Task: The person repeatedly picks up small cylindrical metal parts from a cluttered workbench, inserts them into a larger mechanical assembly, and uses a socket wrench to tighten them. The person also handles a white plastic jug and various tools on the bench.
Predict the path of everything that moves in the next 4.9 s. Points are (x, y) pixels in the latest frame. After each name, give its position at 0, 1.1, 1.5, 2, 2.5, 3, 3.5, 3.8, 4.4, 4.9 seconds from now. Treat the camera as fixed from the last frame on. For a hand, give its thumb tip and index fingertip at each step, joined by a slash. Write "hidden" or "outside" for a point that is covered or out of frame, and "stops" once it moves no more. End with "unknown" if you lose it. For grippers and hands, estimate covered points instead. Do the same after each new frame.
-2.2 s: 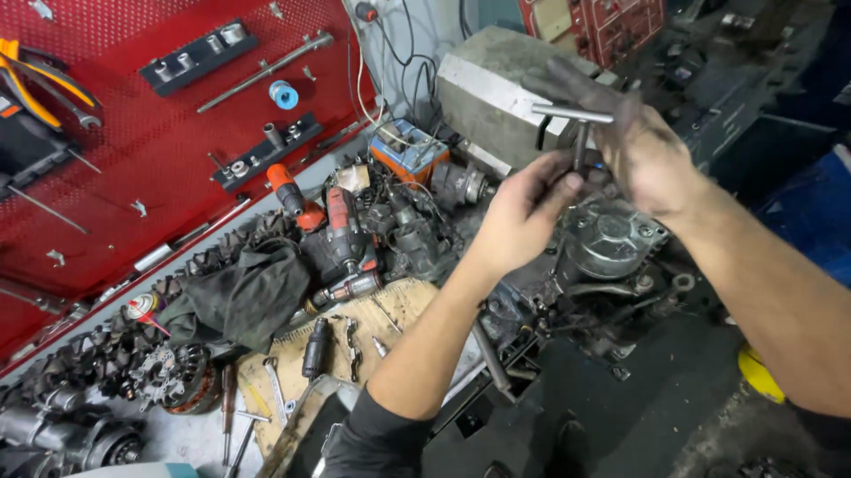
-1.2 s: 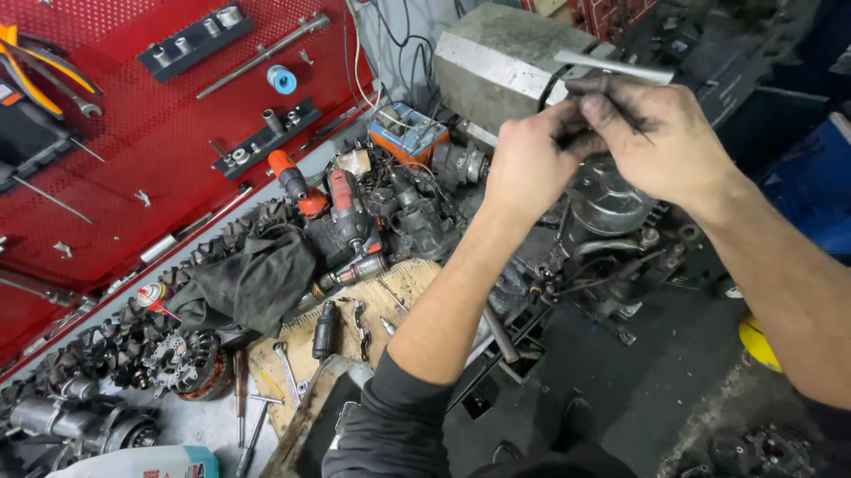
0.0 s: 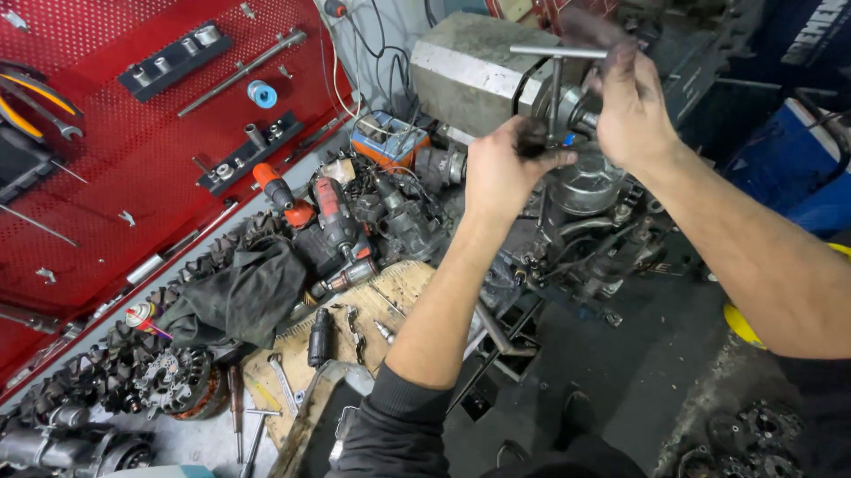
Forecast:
steel T-handle socket wrench: (556, 93) (556, 93) (555, 94) (566, 90) (561, 86) (562, 82) (567, 80) (567, 72) (570, 81) (569, 82)
left hand: (571, 161)/(542, 136) (556, 156)/(545, 125) (573, 154)/(542, 124) (573, 165)/(562, 118) (562, 158)/(553, 124) (574, 138)/(546, 126) (570, 139)/(542, 94) (585, 137)/(545, 84) (565, 156)/(565, 109) (568, 158)/(543, 108)
right hand: (615, 51)/(577, 21) (550, 104)/(549, 93) (552, 111)/(551, 96) (561, 115)/(557, 88) (554, 118)/(558, 92) (542, 108)/(558, 90) (562, 97)/(569, 78) (561, 93)/(564, 75) (553, 91)/(554, 70) (543, 108)/(543, 90)

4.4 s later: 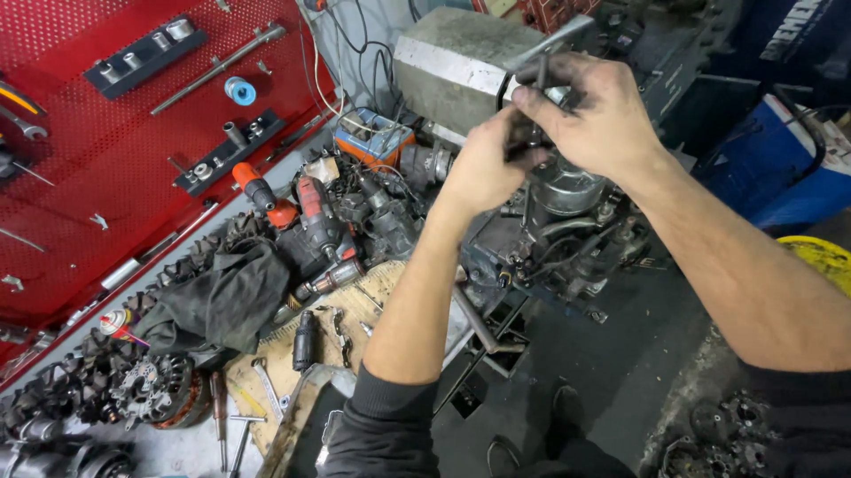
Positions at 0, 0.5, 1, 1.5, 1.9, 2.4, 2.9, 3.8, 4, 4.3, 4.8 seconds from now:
steel T-handle socket wrench: (540, 88) (538, 89) (527, 92) (615, 86) (419, 315) (400, 310) stops
cylindrical steel impact screwdriver: (368, 331) (368, 331) (368, 331) (368, 331) (368, 331) (368, 357) (402, 398) (614, 84) (579, 93) (575, 86) (565, 79)
left hand: (538, 163)/(537, 115) (541, 164)/(515, 114) (541, 162)/(518, 113) (499, 180)/(482, 181) (470, 418)/(467, 435) (429, 468)/outside (378, 423)/(365, 404) (548, 221)/(557, 163) (547, 228)/(546, 170) (554, 229)/(542, 168) (584, 139)/(553, 104)
right hand: (523, 98)/(523, 77) (513, 115)/(512, 97) (512, 120)/(509, 101) (570, 85)/(574, 68) (438, 329)/(432, 320) (387, 361)/(408, 343) (430, 414)/(442, 409) (603, 59)/(624, 46) (576, 65)/(599, 48) (570, 63)/(593, 47) (577, 38)/(575, 27)

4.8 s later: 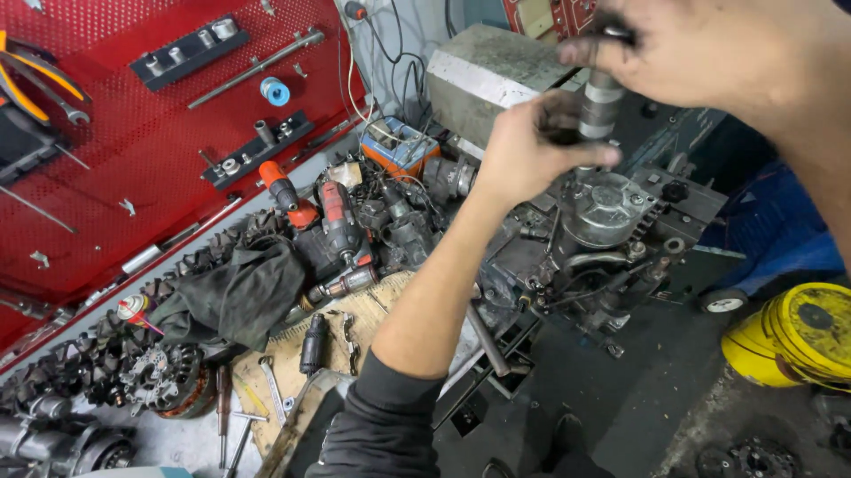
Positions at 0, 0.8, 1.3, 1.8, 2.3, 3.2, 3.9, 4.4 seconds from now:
cylindrical steel impact screwdriver: (602, 96) (602, 86) (612, 70) (599, 87) (597, 83) (655, 106) (723, 125) (700, 126)
left hand: (613, 156)/(584, 120) (641, 105)/(623, 91) (629, 116)/(633, 76) (618, 123)/(607, 82) (625, 141)/(588, 71) (568, 190)/(563, 177) (557, 200)/(559, 175) (559, 201)/(557, 180)
right hand: (613, 58)/(611, 47) (587, 67)/(593, 54) (607, 37)/(597, 39) (621, 52)/(589, 41) (614, 95)/(578, 30) (700, 20)/(706, 21) (803, 10)/(768, 34) (754, 12)/(765, 19)

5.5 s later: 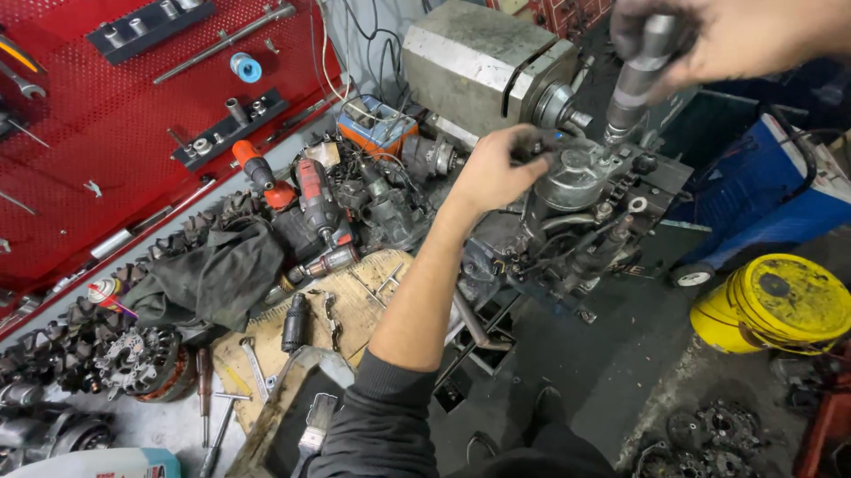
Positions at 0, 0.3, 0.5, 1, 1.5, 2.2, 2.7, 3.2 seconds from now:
cylindrical steel impact screwdriver: (636, 82) (627, 88) (623, 89) (614, 92) (616, 107) (624, 122) (614, 122) (624, 107)
left hand: (557, 164)/(539, 158) (554, 159)/(524, 156) (548, 165)/(542, 156) (525, 171)/(530, 144) (540, 174)/(521, 154) (584, 200)/(594, 147) (583, 204)/(573, 182) (652, 161)/(611, 86)
right hand: (644, 113)/(615, 42) (710, 93)/(710, 76) unknown

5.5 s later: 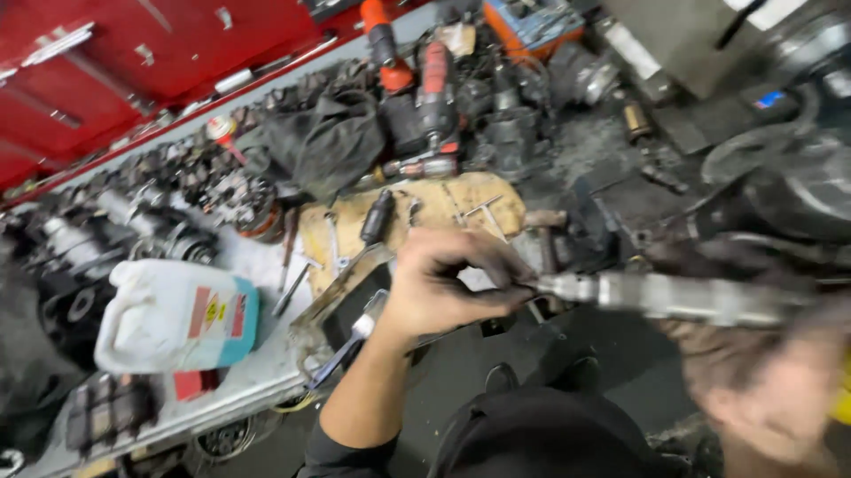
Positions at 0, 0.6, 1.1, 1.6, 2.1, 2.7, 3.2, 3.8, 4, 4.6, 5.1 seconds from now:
cylindrical steel impact screwdriver: (685, 297) (521, 353) (490, 320) (563, 366) (661, 431) (652, 433) (654, 439) (655, 444) (654, 444) (652, 449) (646, 450)
left hand: (520, 300)/(500, 288) (469, 239)/(461, 227) (451, 231)/(448, 221) (586, 166)/(577, 130) (831, 138)/(825, 111) (814, 131)/(821, 104) (814, 128)/(824, 99) (811, 125)/(810, 116) (825, 128)/(796, 121) (813, 132)/(810, 118) (819, 141)/(831, 113)
right hand: (751, 265)/(671, 259) (517, 327)/(520, 338) (496, 264)/(497, 281) (548, 303)/(538, 328) (658, 371)/(632, 389) (652, 376)/(627, 394) (651, 379)/(630, 390) (642, 384)/(629, 394) (640, 385)/(630, 394) (636, 392)/(627, 400) (631, 393)/(623, 402)

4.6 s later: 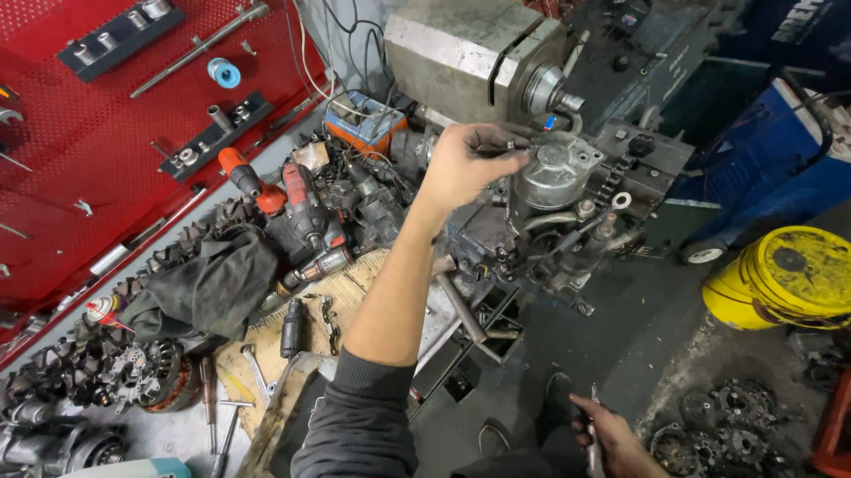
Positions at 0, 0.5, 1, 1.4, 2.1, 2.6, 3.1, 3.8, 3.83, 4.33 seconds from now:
cylindrical steel impact screwdriver: (593, 441) (588, 445) (568, 450) (498, 421) (335, 347) (329, 350) (329, 350) hidden hidden hidden
left hand: (522, 160)/(519, 152) (524, 165)/(525, 147) (401, 150)/(408, 144) (382, 358)/(385, 351) (360, 435)/(356, 428) (323, 324)/(321, 320) (405, 308)/(391, 318) (500, 167)/(500, 144) (502, 164)/(502, 147) (505, 156)/(500, 142)
right hand: (578, 399)/(577, 411) (574, 402)/(574, 415) (567, 398)/(563, 417) (498, 380)/(504, 394) (359, 354)/(355, 341) (441, 376)/(441, 353) (569, 435)/(571, 425) (580, 422)/(582, 420) stops

